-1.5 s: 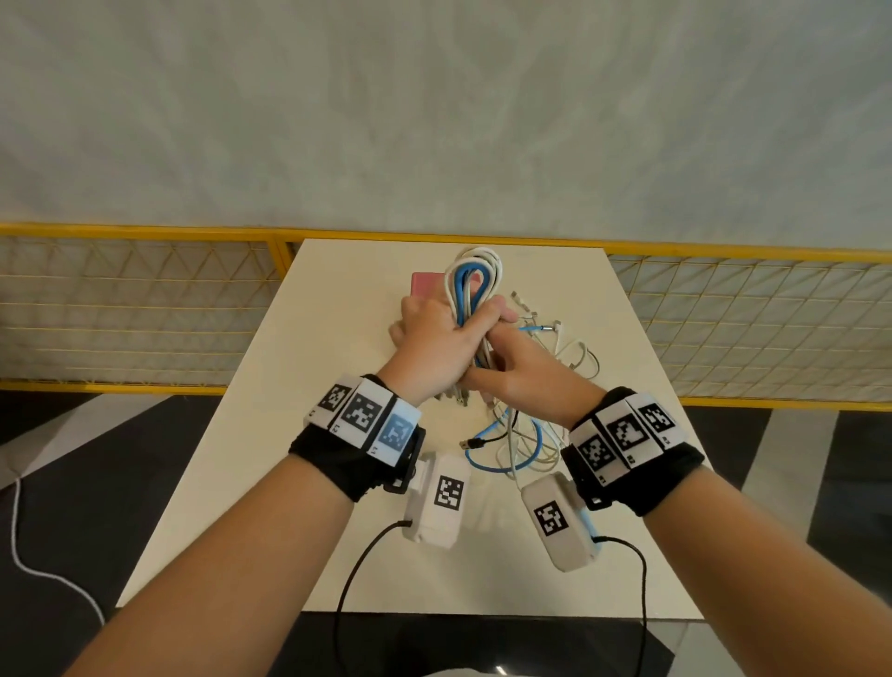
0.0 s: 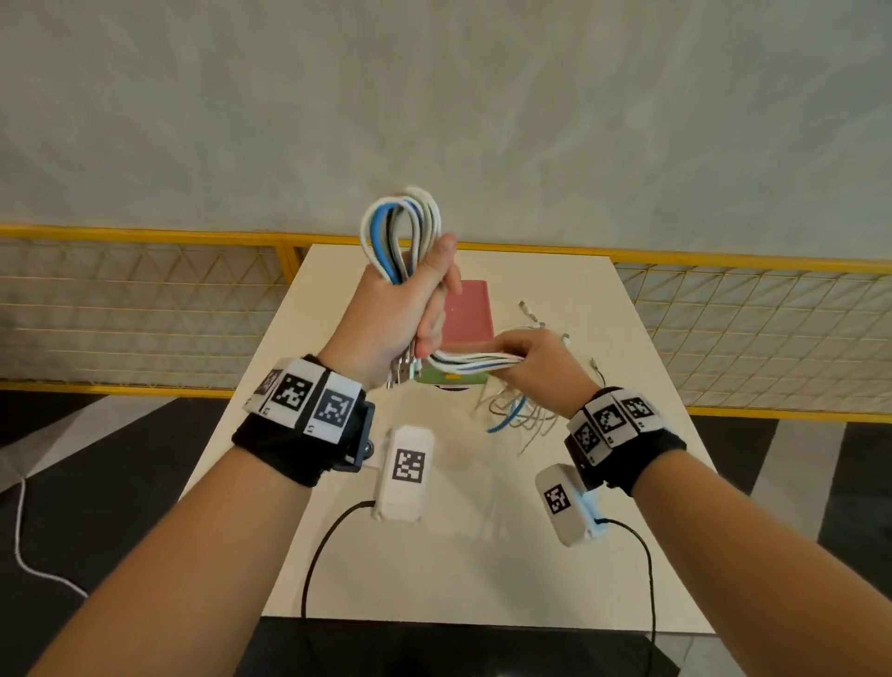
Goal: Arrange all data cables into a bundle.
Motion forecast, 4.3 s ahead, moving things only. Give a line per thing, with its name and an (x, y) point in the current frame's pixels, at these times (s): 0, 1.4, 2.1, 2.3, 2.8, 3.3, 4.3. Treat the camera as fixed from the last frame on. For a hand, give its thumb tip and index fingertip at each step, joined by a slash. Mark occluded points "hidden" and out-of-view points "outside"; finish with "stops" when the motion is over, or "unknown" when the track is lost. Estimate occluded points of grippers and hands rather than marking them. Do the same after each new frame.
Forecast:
bundle of white, blue and black data cables: (410, 290) (461, 334) (453, 340) (453, 338) (436, 329) (405, 276) (437, 333)
left hand: (448, 235)/(454, 290) (492, 317)/(468, 353) (487, 346)/(456, 350) (498, 345)/(476, 337) (459, 334)/(457, 352) (464, 248)/(435, 285) (483, 325)/(455, 352)
right hand: (483, 365)/(471, 359) (502, 312)/(495, 339) (481, 331)/(457, 337) (472, 330)/(452, 319) (451, 315)/(449, 298) (414, 374)/(415, 365) (490, 303)/(467, 270)

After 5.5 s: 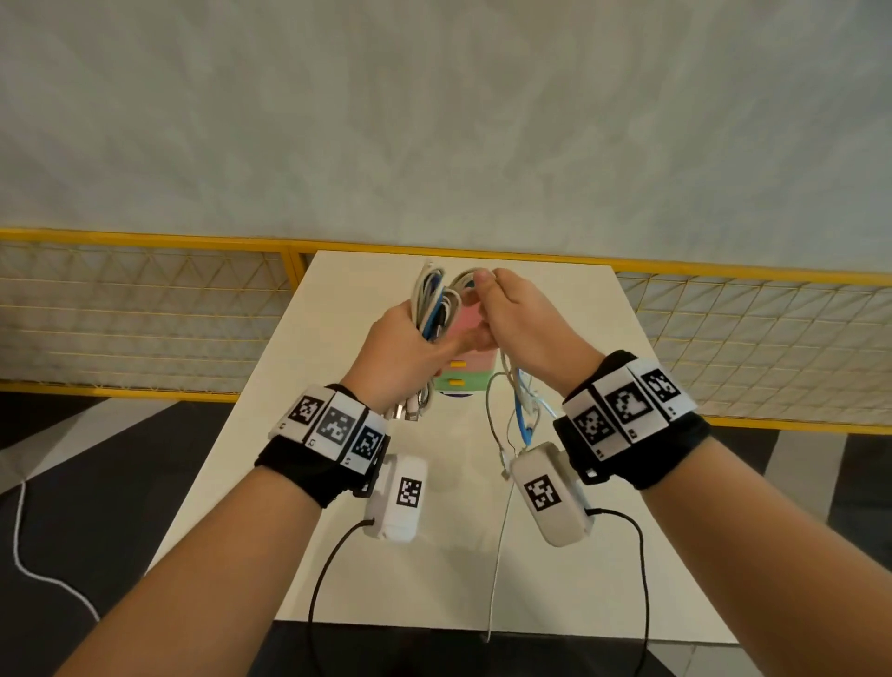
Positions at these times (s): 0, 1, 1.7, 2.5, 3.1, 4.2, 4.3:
bundle of white, blue and black data cables: (438, 328) (439, 345) (417, 334) (389, 289) (449, 352) (425, 337) (425, 330)
left hand: (489, 326)/(462, 335) (461, 353)/(442, 337) (444, 334)/(441, 333) (435, 274)/(426, 277) (498, 360)/(488, 343) (462, 328)/(457, 315) (469, 315)/(458, 299)
right hand: (474, 265)/(462, 294) (415, 334)/(422, 324) (442, 365)/(443, 290) (430, 375)/(434, 387) (466, 335)/(469, 243) (465, 294)/(426, 303) (460, 293)/(418, 298)

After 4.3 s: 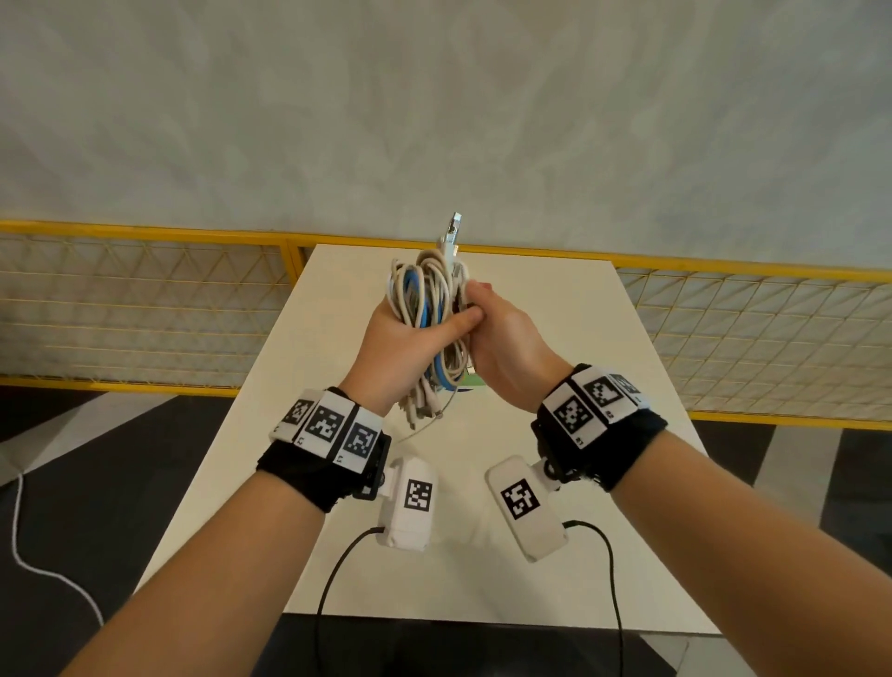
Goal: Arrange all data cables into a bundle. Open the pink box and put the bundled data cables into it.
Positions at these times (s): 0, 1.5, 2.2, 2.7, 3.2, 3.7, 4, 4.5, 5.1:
bundle of white, blue and black data cables: (429, 324) (419, 331) (397, 329) (392, 326) (372, 323) (427, 315) (448, 319) (455, 338) (457, 337)
left hand: (473, 309)/(463, 293) (455, 325)/(450, 308) (439, 339)/(438, 314) (431, 329)/(422, 306) (395, 330)/(389, 318) (445, 321)/(441, 316) (452, 338)/(446, 313) (442, 348)/(442, 329) (444, 347)/(442, 328)
right hand: (464, 286)/(422, 292) (464, 311)/(423, 287) (451, 283)/(439, 302) (414, 310)/(384, 292) (410, 340)/(405, 318) (458, 339)/(442, 299) (494, 379)/(505, 368) (464, 383)/(477, 375) (481, 382)/(497, 359)

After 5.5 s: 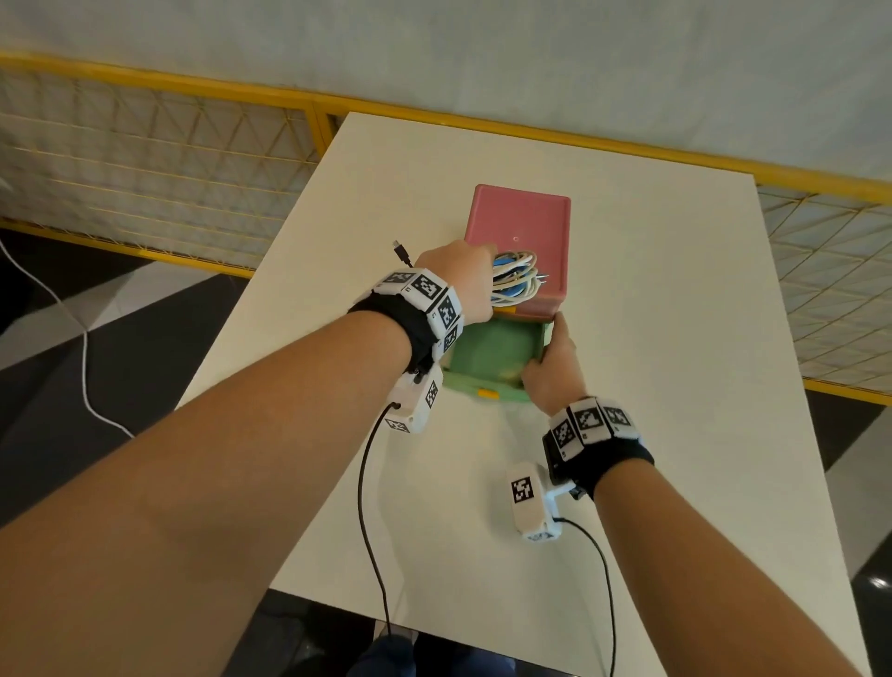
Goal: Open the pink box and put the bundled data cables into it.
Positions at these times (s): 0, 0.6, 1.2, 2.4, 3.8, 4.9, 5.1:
bundle of white, blue and black data cables: (506, 281) (488, 346) (494, 344) (495, 340) (504, 340) (512, 353) (515, 352)
left hand: (481, 295)/(485, 265) (487, 343)/(490, 344) (490, 353)/(487, 341) (493, 348)/(476, 320) (491, 343)/(473, 316) (487, 379)/(505, 376) (493, 396)/(507, 378)
right hand: (534, 366)/(550, 312) (532, 388)/(535, 314) (530, 389)/(523, 334) (526, 388)/(509, 325) (509, 385)/(514, 325) (538, 392)/(524, 378) (506, 413)/(501, 394)

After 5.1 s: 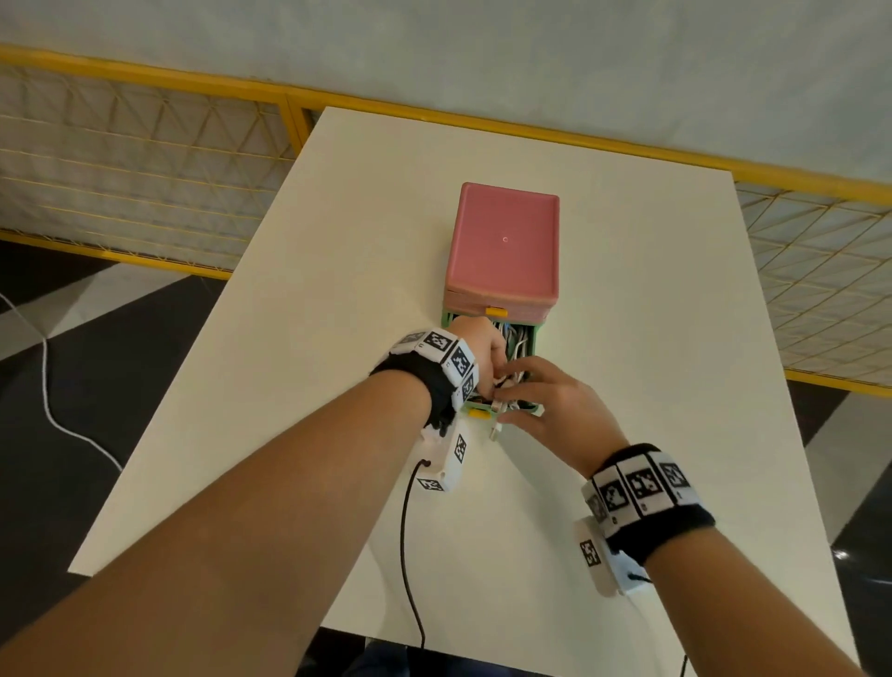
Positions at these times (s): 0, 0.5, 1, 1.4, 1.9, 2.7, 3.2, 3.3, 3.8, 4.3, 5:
bundle of white, blue and black data cables: (507, 355) (500, 351) (502, 352) (497, 348) (500, 354) (485, 336) (483, 331) (482, 329) (477, 324) (487, 327) (487, 327)
green drawer with yellow handle: (492, 371) (492, 371) (492, 371) (492, 371) (492, 371) (486, 351) (482, 342) (481, 337) (477, 336) (480, 336) (489, 336)
left hand: (486, 400)/(500, 381) (488, 407)/(495, 378) (483, 402)/(494, 379) (477, 396)/(492, 375) (484, 396)/(487, 359) (445, 287)/(492, 262) stops
right hand: (500, 418)/(494, 398) (494, 394)/(510, 393) (513, 403)/(505, 404) (502, 399)/(511, 371) (493, 404)/(491, 384) (506, 364)/(488, 345) (507, 390)/(496, 366) (497, 397)/(493, 378) (494, 335)/(486, 331) (511, 357)/(502, 343) (470, 346)/(543, 307)

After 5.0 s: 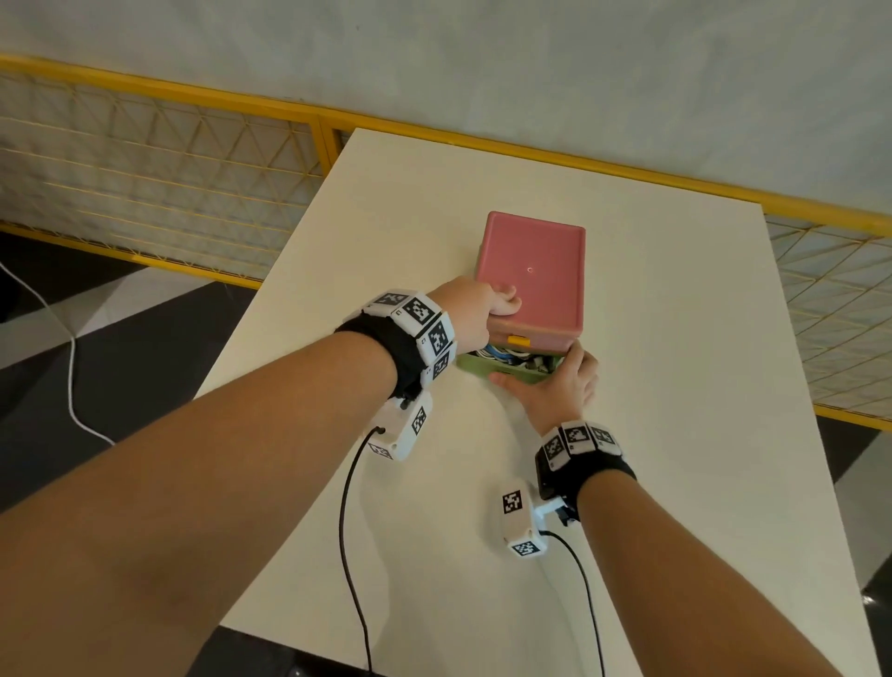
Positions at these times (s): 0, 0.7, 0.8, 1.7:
right hand: (490, 375)/(565, 338) (516, 356)/(555, 339) stops

